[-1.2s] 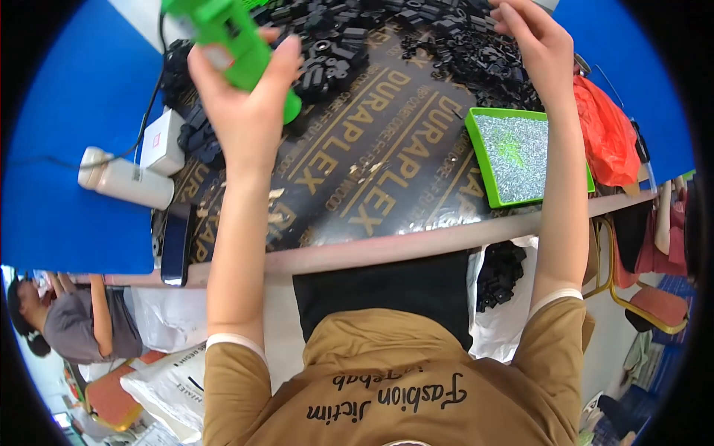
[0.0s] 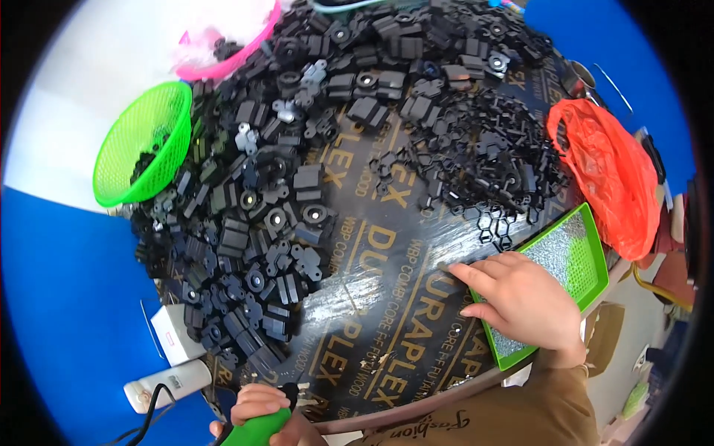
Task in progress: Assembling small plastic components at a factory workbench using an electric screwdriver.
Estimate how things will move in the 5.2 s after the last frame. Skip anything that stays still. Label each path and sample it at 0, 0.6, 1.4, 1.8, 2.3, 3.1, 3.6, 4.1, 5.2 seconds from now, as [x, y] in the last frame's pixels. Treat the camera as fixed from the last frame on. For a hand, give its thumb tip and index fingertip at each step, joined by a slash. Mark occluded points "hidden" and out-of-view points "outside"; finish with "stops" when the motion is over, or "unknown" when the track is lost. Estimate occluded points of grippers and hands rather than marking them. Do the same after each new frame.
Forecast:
green electric screwdriver: [254, 430] outside outside outside [228, 429] outside stops
stainless steel mug: [578, 78] [578, 78] [566, 71] [566, 72] [574, 61] outside outside hidden [392, 215]
white flip-top thermos bottle: [168, 386] [168, 386] [168, 386] [168, 386] [168, 386] [163, 369] [162, 359] [159, 384] [348, 423]
left hand: outside/[215, 405] [274, 422]/[200, 394] [288, 407]/[227, 396] [283, 405]/[226, 393] [300, 389]/[252, 378] [176, 361]/[161, 365] [176, 349]/[163, 364] [175, 378]/[157, 386] outside/[348, 410]
right hand: [468, 313]/[463, 271] [462, 288]/[455, 254] [558, 75]/[562, 89] [568, 80]/[565, 81] [607, 82]/[600, 80] unknown

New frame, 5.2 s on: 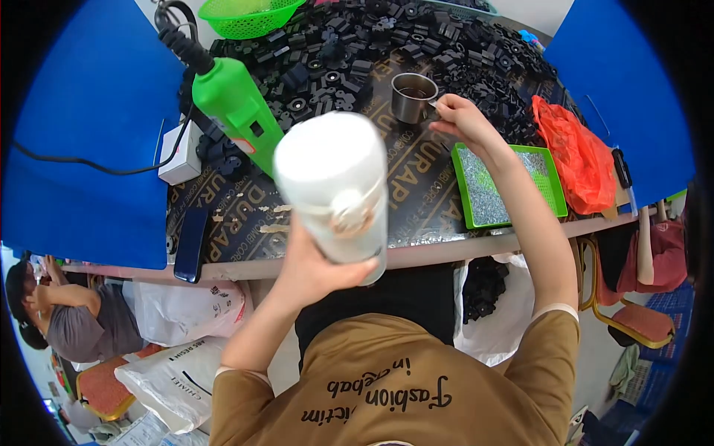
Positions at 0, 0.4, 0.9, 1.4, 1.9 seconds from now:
stainless steel mug: [412, 98] [408, 98] [402, 98] [394, 97] [394, 97]
white flip-top thermos bottle: [338, 198] [406, 133] [410, 135] [438, 117] [475, 87]
left hand: [374, 265]/[343, 187] [425, 179]/[386, 133] [424, 178]/[400, 126] [419, 185]/[404, 123] [330, 219]/[334, 208]
right hand: [434, 106]/[436, 112] [437, 95]/[437, 90] [415, 128]/[426, 44] [415, 125]/[446, 62] [461, 92]/[456, 52]

